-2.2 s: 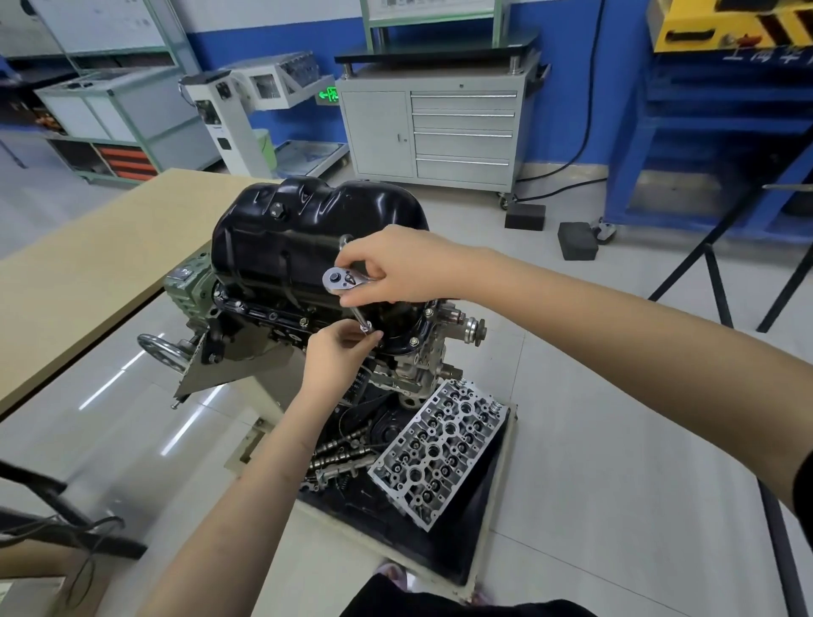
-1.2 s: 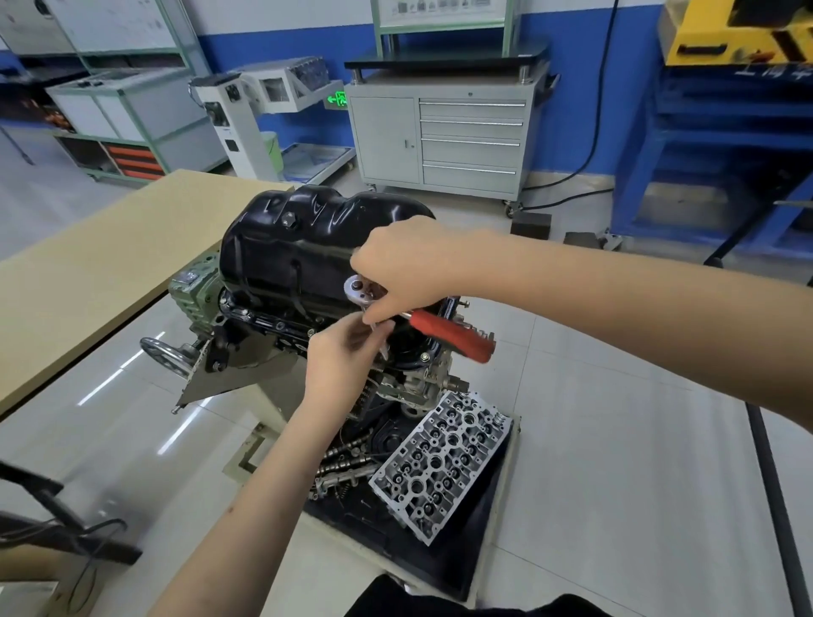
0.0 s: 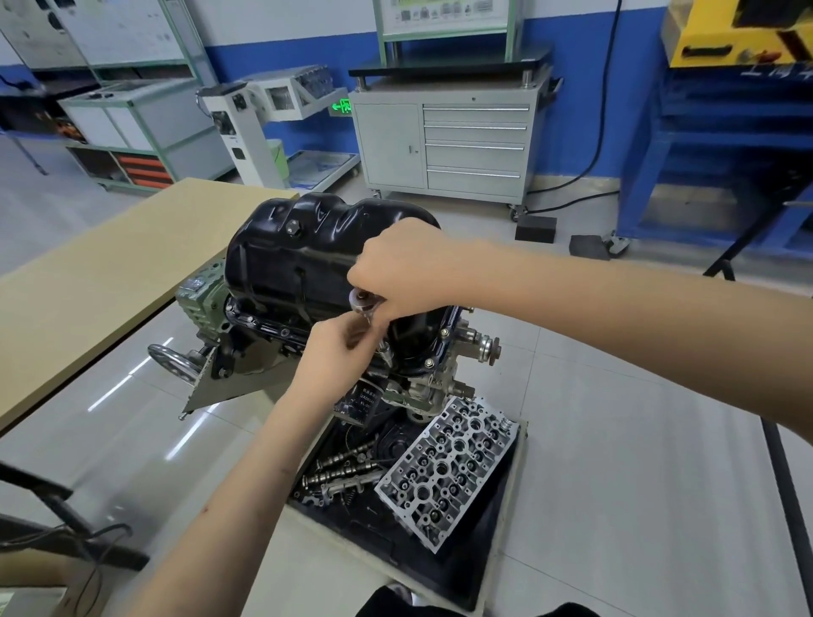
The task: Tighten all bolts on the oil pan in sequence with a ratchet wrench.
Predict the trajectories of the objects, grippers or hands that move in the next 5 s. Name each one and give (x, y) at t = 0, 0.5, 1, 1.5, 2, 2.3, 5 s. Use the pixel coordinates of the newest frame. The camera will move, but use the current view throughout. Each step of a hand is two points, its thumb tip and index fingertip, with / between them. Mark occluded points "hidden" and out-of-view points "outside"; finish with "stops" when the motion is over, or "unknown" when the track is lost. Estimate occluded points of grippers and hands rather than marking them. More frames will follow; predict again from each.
red-handled ratchet wrench with socket extension: (365, 302) (413, 320) (407, 323) (364, 299) (370, 305) stops
left hand: (382, 319)/(384, 340) (380, 318)/(363, 349) (373, 320)/(361, 352) (381, 317)/(365, 349) (382, 321)/(365, 350) (380, 316)/(360, 347) (379, 322)/(369, 345)
right hand: (376, 285)/(370, 285) (363, 319)/(395, 282) (359, 302)/(382, 295) (370, 282)/(380, 289) (368, 298)/(373, 301) (358, 302)/(367, 296) unknown

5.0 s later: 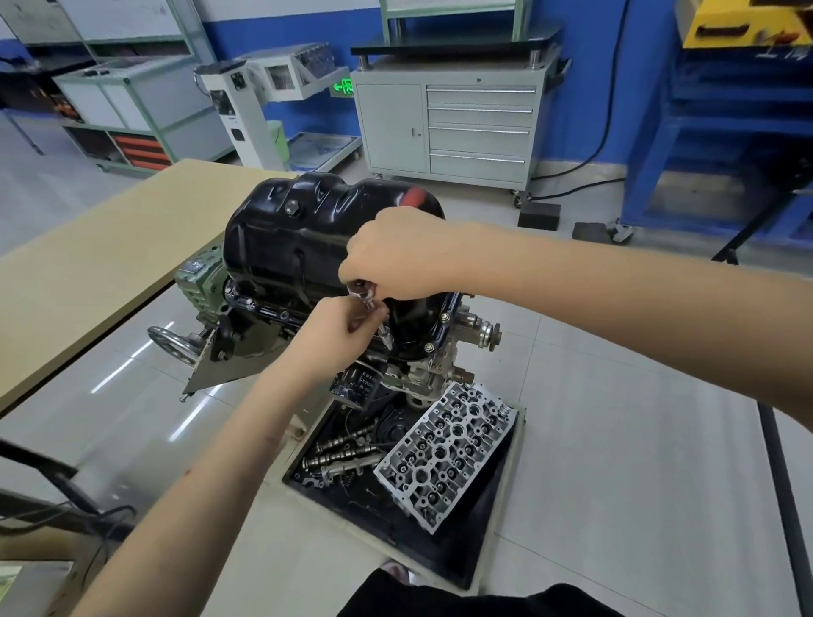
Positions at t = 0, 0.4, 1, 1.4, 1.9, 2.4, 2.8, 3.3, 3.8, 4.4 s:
red-handled ratchet wrench with socket extension: (365, 289) (367, 285) (364, 285) (366, 293) (371, 281) (371, 279) (369, 282) (378, 279) (367, 281) (415, 310)
left hand: (379, 305)/(369, 328) (386, 300)/(361, 328) (384, 301)/(378, 329) (385, 307)/(388, 323) (384, 299)/(366, 330) (382, 297)/(360, 325) (386, 292)/(369, 325) (393, 290)/(374, 325) (386, 296)/(362, 320) (385, 298)/(362, 321)

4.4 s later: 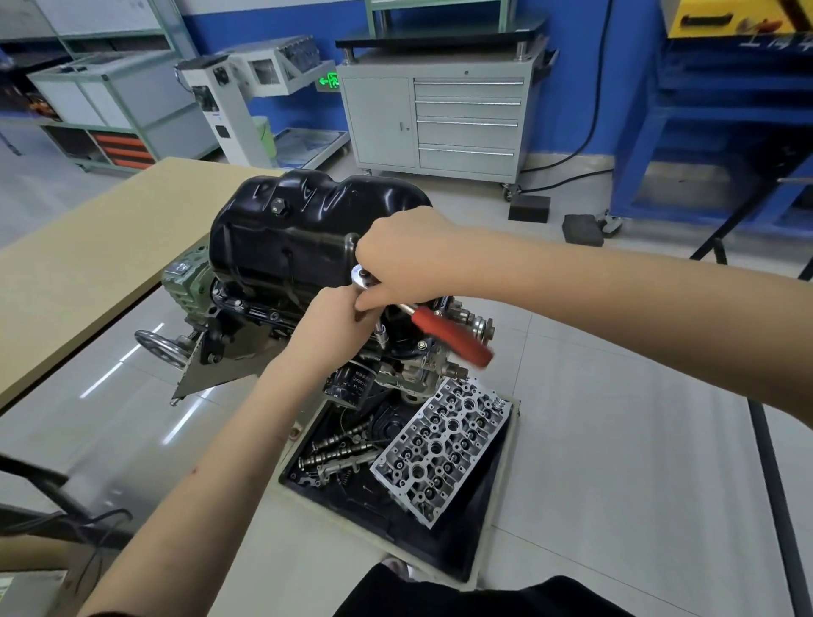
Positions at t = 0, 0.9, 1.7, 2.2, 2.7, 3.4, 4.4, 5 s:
red-handled ratchet wrench with socket extension: (406, 309) (360, 282) (400, 276) (386, 307) (392, 266) (401, 273) (398, 283) (372, 237)
left hand: (376, 297)/(353, 322) (384, 295)/(354, 323) (377, 303)/(375, 314) (374, 299)/(366, 313) (389, 298)/(388, 297) (362, 210)/(384, 248) (372, 327)/(384, 330) (356, 307)/(355, 301)
right hand: (369, 280)/(381, 271) (353, 286)/(386, 265) (416, 294)/(447, 307) (372, 342)/(398, 360) (417, 272)/(442, 264) (413, 287)/(434, 294) (402, 287)/(428, 311) (377, 244)/(402, 268)

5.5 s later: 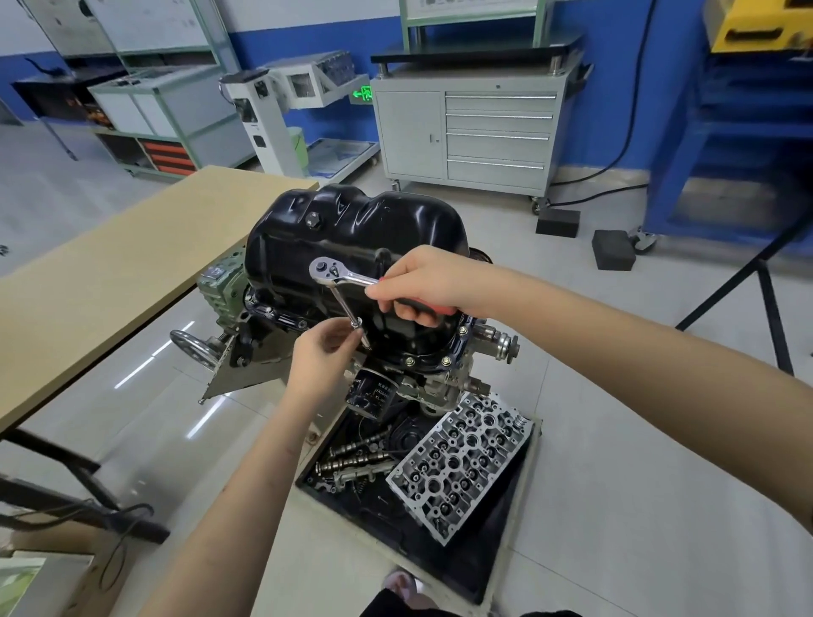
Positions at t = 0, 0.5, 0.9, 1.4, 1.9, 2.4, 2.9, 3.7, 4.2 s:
red-handled ratchet wrench with socket extension: (358, 280) (353, 285) (348, 284) (338, 285) (380, 310) (378, 320) (363, 319) (369, 314) (359, 319)
left hand: (361, 329)/(359, 325) (365, 326)/(360, 333) (360, 315)/(360, 319) (354, 307)/(345, 335) (352, 302)/(344, 324) (357, 301)/(336, 323) (352, 304)/(332, 323) (348, 308)/(329, 326) (346, 298)/(314, 313)
right hand: (362, 290)/(388, 310) (357, 297)/(374, 305) (365, 276)/(364, 278) (343, 284)/(342, 267) (333, 282)/(333, 273) (331, 294)/(356, 276) (319, 289)/(348, 277) (320, 283)/(345, 285) (312, 282)/(345, 280)

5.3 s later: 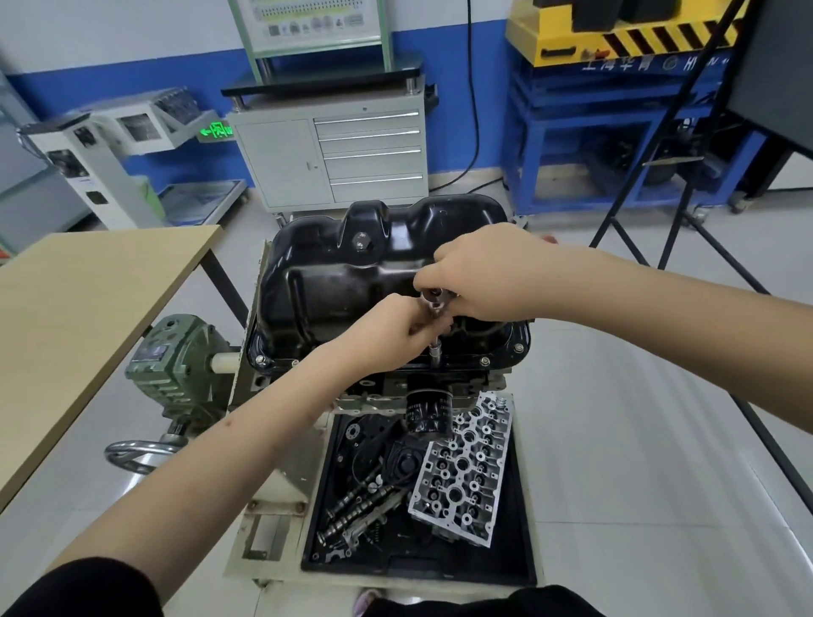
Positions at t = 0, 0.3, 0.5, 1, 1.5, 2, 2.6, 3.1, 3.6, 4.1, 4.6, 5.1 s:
red-handled ratchet wrench with socket extension: (437, 299) (478, 331) (439, 294) (446, 298) (443, 291) (483, 309) (494, 319) (472, 304) (447, 293) (448, 295) stops
right hand: (435, 299)/(423, 287) (425, 307)/(466, 291) (431, 294)/(420, 282) (436, 306)/(435, 291) (432, 302)/(462, 283) (432, 304)/(459, 282) (431, 304)/(471, 280) (431, 304)/(451, 283) (441, 302)/(448, 283) (449, 295)/(447, 281) (458, 279)/(436, 283) (463, 276)/(433, 284)

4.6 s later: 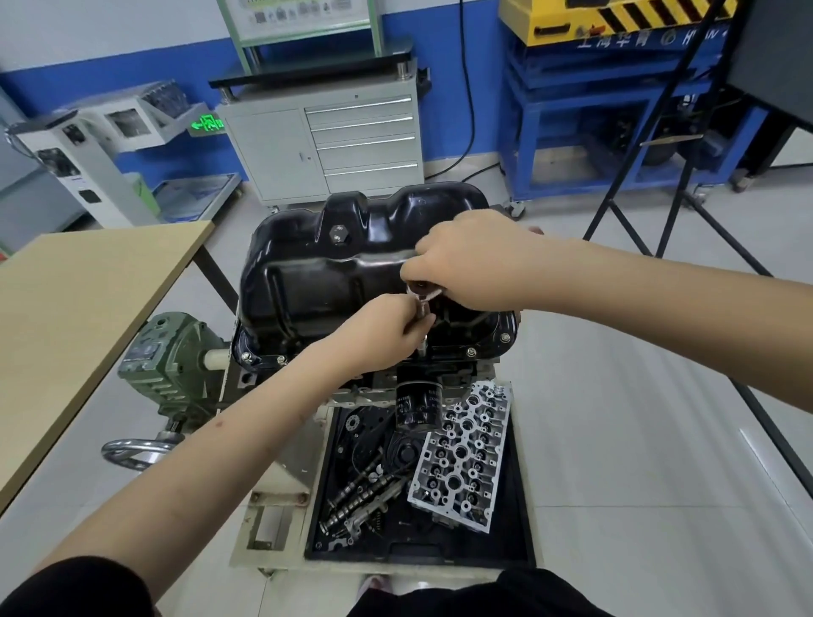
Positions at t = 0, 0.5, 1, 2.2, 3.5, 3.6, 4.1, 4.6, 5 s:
right hand: (436, 271)/(414, 275) (441, 267)/(412, 276) (437, 277)/(419, 275) (424, 272)/(422, 271) (417, 287)/(425, 272) (430, 278)/(407, 279) (424, 278)/(402, 282) stops

